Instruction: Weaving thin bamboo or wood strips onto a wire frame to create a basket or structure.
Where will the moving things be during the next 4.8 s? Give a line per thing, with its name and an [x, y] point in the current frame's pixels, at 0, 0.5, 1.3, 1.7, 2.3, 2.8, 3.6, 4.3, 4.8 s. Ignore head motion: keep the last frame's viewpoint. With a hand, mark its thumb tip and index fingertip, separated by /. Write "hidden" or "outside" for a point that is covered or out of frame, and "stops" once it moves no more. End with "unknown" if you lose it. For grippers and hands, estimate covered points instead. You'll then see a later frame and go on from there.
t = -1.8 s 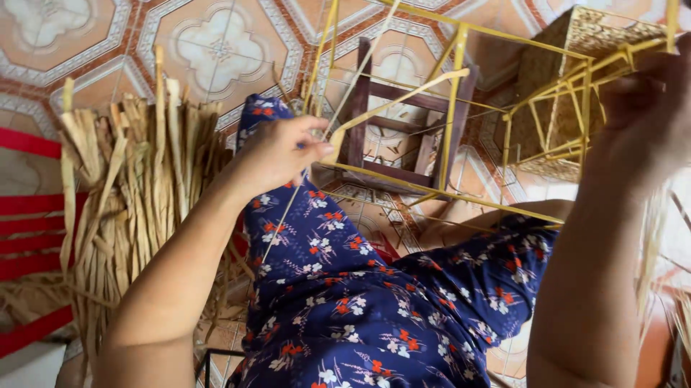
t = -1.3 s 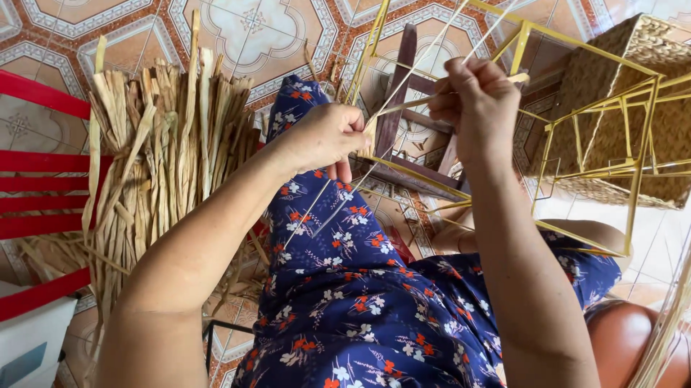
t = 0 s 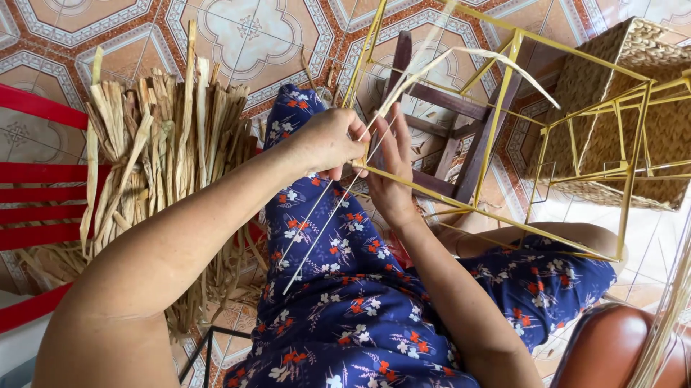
yellow wire basket frame: [494, 127] [497, 122] [497, 121] [497, 120] [500, 118] [506, 104] [488, 118] [491, 121] [497, 119]
flat dried water hyacinth strip: [445, 54] [421, 163] [468, 83] [473, 70] [435, 204] [516, 119] [445, 111] [444, 114] [454, 109]
thin bamboo strips: [351, 183] [350, 194] [340, 206] [344, 198] [338, 211] [350, 197] [365, 171] [362, 178] [369, 171]
left hand: [361, 148]/[361, 141] [372, 150]/[366, 162] [374, 160]/[364, 159] [371, 161]/[361, 170] [377, 157]/[379, 131] [387, 156]/[379, 165] [384, 151]/[373, 164] [385, 153]/[375, 159] [390, 150]/[381, 156]
right hand: [358, 156]/[375, 118] [398, 190]/[395, 186] [394, 200]/[395, 177] [384, 172]/[417, 136] [447, 212]/[432, 217] outside/[663, 133] outside outside outside

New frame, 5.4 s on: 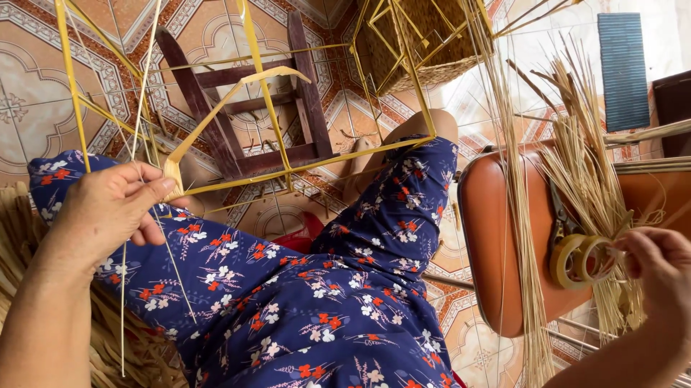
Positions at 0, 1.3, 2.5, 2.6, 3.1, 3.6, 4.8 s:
yellow wire basket frame: [266, 86] [256, 66] stops
thin bamboo strips: [157, 216] [130, 181] stops
thin bamboo strips: [599, 226] [324, 150] [282, 152] [294, 172] [297, 155] [300, 157] [312, 141]
left hand: [172, 184]/[174, 192] [306, 102]/[312, 96] [288, 151]/[302, 136] [293, 143]/[308, 133] [292, 130]/[300, 119] [297, 141]/[308, 133] [322, 126]/[333, 136]

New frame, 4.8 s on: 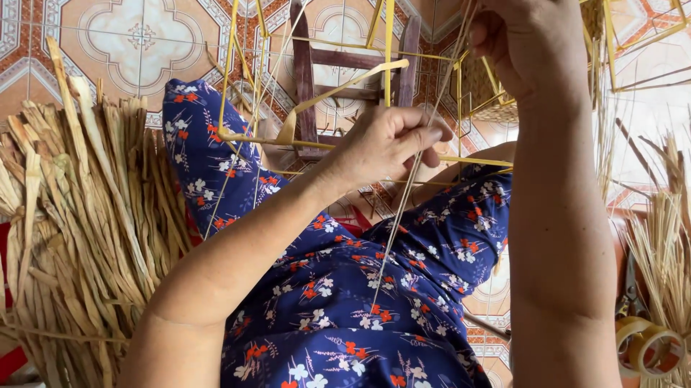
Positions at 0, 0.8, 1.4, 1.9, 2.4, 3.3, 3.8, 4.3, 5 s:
flat dried water hyacinth strip: [337, 89] [337, 89] [337, 89] [337, 89] [337, 89] [337, 89] [337, 89] [351, 88] [342, 41]
thin bamboo strips: [259, 140] [259, 140] [259, 140] [259, 140] [259, 140] [259, 140] [259, 140] [260, 201] [261, 185]
thin bamboo strips: [421, 145] [419, 130] [406, 107] [381, 111] [353, 124] [350, 128] [373, 184] [403, 91] [301, 148]
left hand: [438, 134]/[440, 147] [428, 124]/[436, 128] [410, 104]/[416, 110] [382, 91]/[392, 97] [366, 101]/[377, 109] [344, 137]/[364, 141] [323, 164]/[330, 151] [292, 112]/[288, 103] [295, 120]/[294, 129]
right hand: outside outside/[482, 12] outside outside [606, 31]/[616, 33] [446, 42]/[439, 53] [461, 58]/[458, 57] outside [313, 62]/[309, 69]

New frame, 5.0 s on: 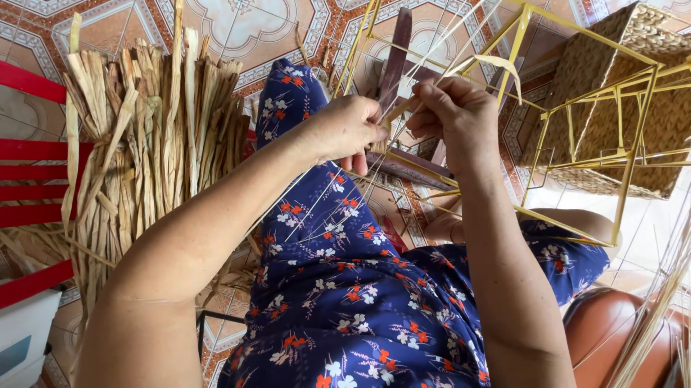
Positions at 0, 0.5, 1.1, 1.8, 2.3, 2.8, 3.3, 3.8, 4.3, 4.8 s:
flat dried water hyacinth strip: [453, 71] [455, 73] [455, 79] [459, 70] [398, 178] [497, 73] [411, 175] [494, 134] [565, 116] [560, 126]
thin bamboo strips: [329, 183] [331, 181] [329, 186] [333, 184] [336, 192] [331, 190] [334, 192] [340, 181] [337, 185] [343, 172]
thin bamboo strips: [380, 162] [374, 163] [370, 166] [372, 165] [372, 177] [371, 181] [374, 181] [366, 189] [359, 197] [367, 174]
left hand: [385, 132]/[378, 140] [385, 128]/[376, 136] [378, 135]/[373, 132] [377, 144]/[384, 154] [381, 140]/[377, 156] [393, 149]/[384, 148] [384, 136]/[382, 148] [390, 149]/[396, 142] [404, 147]/[393, 154] [403, 142]/[394, 149]
right hand: [429, 86]/[421, 90] [421, 83]/[413, 91] [437, 114]/[444, 95] [365, 145]/[385, 126] [405, 193]/[397, 203] [426, 193]/[415, 185] [414, 190]/[403, 200] [497, 145]/[463, 136] outside/[656, 200] [583, 364]/[590, 370]

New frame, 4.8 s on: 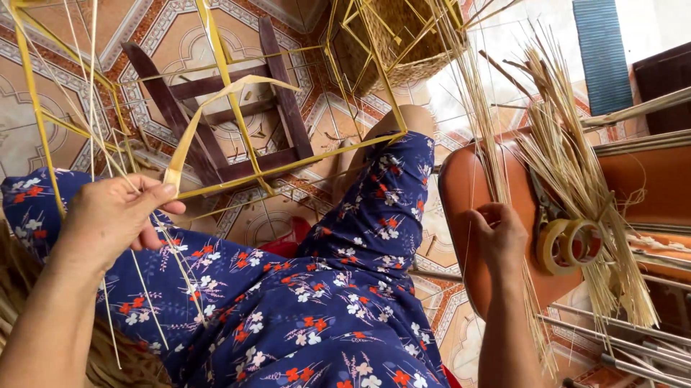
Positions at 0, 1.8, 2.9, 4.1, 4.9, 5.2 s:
yellow wire basket frame: [229, 92] [214, 91] [202, 97] [201, 92] [195, 87] [194, 86]
flat dried water hyacinth strip: [211, 100] [175, 109] [157, 150] [179, 90] [167, 78] [185, 97]
thin bamboo strips: [136, 261] [156, 265] [152, 264] [154, 263] [152, 273] [152, 280]
thin bamboo strips: [170, 239] [179, 251] [174, 254] [171, 253] [163, 256] [162, 256]
thin bamboo strips: [471, 221] hidden [170, 175] [190, 216] [187, 215] [187, 222]
left hand: [172, 189]/[176, 199] [171, 186]/[177, 187] [163, 187]/[171, 184] [169, 193]/[187, 191] [177, 184]/[174, 189] [175, 184]/[173, 195]
right hand: [477, 209]/[486, 208] outside [124, 91]/[138, 103] [180, 197]/[177, 187] [260, 121]/[231, 139] [210, 207]/[197, 168]

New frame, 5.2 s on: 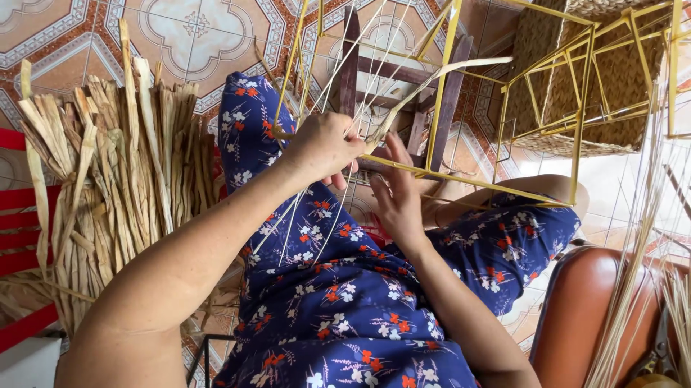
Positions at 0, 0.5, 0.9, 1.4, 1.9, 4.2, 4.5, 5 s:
flat dried water hyacinth strip: [426, 82] [387, 172] [436, 120] [451, 76] [437, 78] [399, 87] stops
thin bamboo strips: [296, 205] [310, 196] [296, 194] [292, 195] [293, 173] [281, 207] [281, 202] [280, 198]
thin bamboo strips: [316, 192] [316, 191] [314, 191] [308, 191] [310, 167] [310, 189] [310, 187] [308, 183]
thin bamboo strips: [349, 178] [356, 170] [349, 181] [344, 189] [344, 159] [331, 189] stops
thin bamboo strips: hidden hidden hidden hidden [608, 332] hidden hidden [371, 142]
left hand: [365, 143]/[353, 149] [358, 132]/[361, 143] [362, 141]/[370, 126] [376, 153]/[370, 158] [370, 138]/[362, 144] [364, 140]/[364, 143] stops
right hand: [372, 177]/[385, 140] [401, 181]/[392, 190] [455, 122]/[427, 126] [566, 79]/[515, 90] [615, 332]/[621, 335] unknown

